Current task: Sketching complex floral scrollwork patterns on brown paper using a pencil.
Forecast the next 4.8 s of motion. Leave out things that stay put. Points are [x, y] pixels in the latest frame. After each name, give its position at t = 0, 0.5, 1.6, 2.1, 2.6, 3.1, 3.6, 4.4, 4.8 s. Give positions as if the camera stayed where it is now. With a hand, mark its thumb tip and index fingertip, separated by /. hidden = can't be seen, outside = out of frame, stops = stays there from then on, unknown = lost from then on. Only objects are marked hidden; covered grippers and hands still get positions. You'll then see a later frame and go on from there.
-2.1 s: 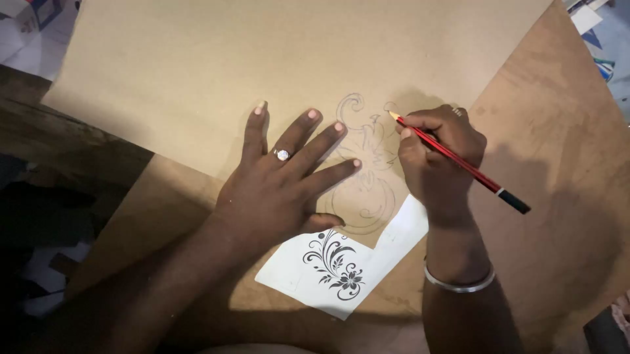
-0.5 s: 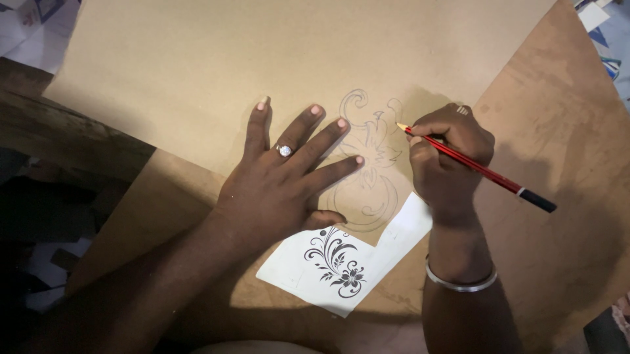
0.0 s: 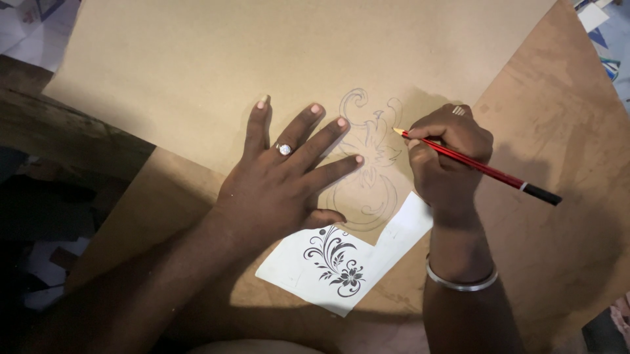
red pencil with black end: [476, 165] [476, 164] [482, 165] [497, 167] [493, 167] [493, 168] [485, 174] [473, 168] [482, 167]
right hand: [422, 140]/[417, 140] [419, 143]/[415, 143] [425, 142]/[421, 144] [438, 136]/[436, 134] [433, 135]/[434, 137] [434, 139]/[433, 139] [428, 141]/[427, 142] [421, 136]/[422, 131] [430, 135]/[432, 134]

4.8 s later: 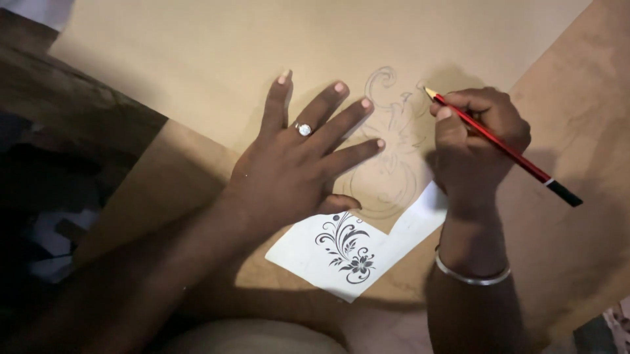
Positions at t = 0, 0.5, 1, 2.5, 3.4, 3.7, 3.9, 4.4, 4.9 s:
red pencil with black end: [502, 146] [499, 144] [501, 146] [488, 151] [456, 150] [452, 151] [451, 153] [458, 152] [458, 150]
large brown paper sheet with floral sketch: [323, 62] [323, 62] [319, 74] [380, 67] stops
left hand: [352, 211]/[377, 139] [350, 212]/[374, 140] [351, 211]/[377, 139] [340, 188]/[349, 105] [338, 191]/[351, 110] [339, 191]/[351, 110] [349, 190]/[359, 109] [335, 156]/[337, 81] [243, 75]/[162, 16]
right hand: [448, 109]/[451, 109] [443, 103]/[449, 102] [447, 100]/[452, 107] [435, 115]/[436, 112] [406, 117]/[408, 114] [402, 115]/[406, 110] [400, 119]/[405, 112] [408, 118]/[413, 110] [410, 115]/[411, 113]

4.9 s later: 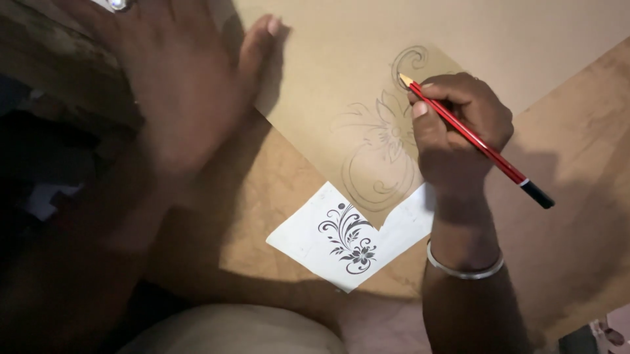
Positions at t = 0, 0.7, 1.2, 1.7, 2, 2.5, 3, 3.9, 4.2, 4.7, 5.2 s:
red pencil with black end: [475, 140] [478, 140] [472, 133] [467, 128] [470, 128] [470, 130] [466, 130] [469, 126] stops
left hand: [257, 45]/outside [356, 156]/[358, 65] [355, 158]/[359, 66] [357, 152]/[360, 60] [357, 150]/[360, 55] stops
right hand: [428, 100]/[429, 98] [425, 100]/[429, 90] [415, 100]/[419, 91] [404, 93]/[410, 86] [410, 92]/[413, 86] [411, 96]/[414, 95] [399, 97]/[408, 94] [404, 90]/[412, 86] [410, 90]/[413, 87] [407, 93]/[412, 94] [407, 91]/[411, 87]

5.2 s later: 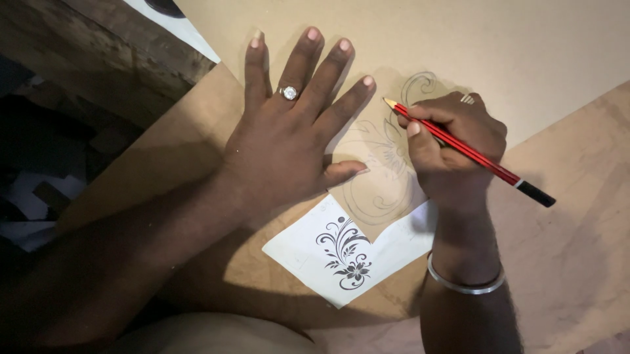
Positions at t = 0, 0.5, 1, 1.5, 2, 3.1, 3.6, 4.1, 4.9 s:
red pencil with black end: [468, 150] [466, 148] [468, 146] [470, 153] [467, 150] [473, 153] [480, 158] [486, 162] [494, 161]
right hand: [410, 114]/[414, 111] [412, 112]/[417, 111] [416, 108]/[421, 107] [410, 116]/[417, 120] [413, 114]/[417, 114] [421, 115]/[426, 116] [423, 119]/[428, 124] [431, 129]/[431, 131] [433, 129]/[433, 130]

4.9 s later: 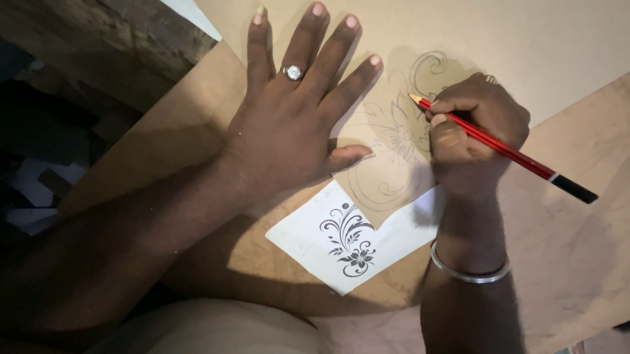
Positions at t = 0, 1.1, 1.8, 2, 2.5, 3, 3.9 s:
red pencil with black end: [502, 148] [482, 138] stops
right hand: [439, 113]/[439, 115] [418, 101]/[424, 98] [420, 102]/[420, 104] [416, 102]/[419, 104] [412, 101]/[417, 100] [416, 101]/[418, 100] [420, 102]/[420, 102]

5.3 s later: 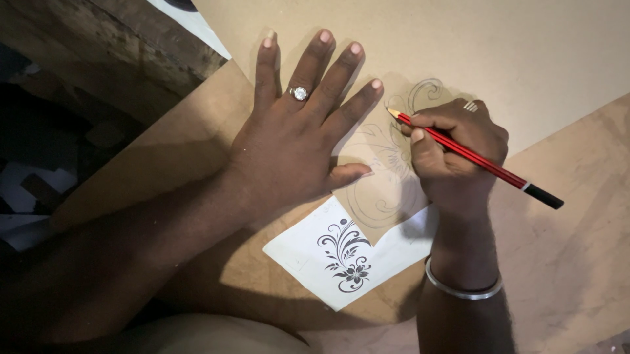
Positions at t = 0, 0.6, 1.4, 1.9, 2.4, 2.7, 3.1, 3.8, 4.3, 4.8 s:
red pencil with black end: [474, 156] [467, 152] [471, 150] [478, 153] [485, 156] [486, 159] [491, 153] stops
right hand: [411, 122]/[417, 120] [416, 121]/[415, 119] [420, 112]/[422, 113] [420, 119]/[421, 121] [425, 123]/[425, 123] [426, 129]/[426, 128] [435, 122]/[435, 113] [431, 120]/[435, 113] [431, 126]/[432, 117] [426, 129]/[428, 121]

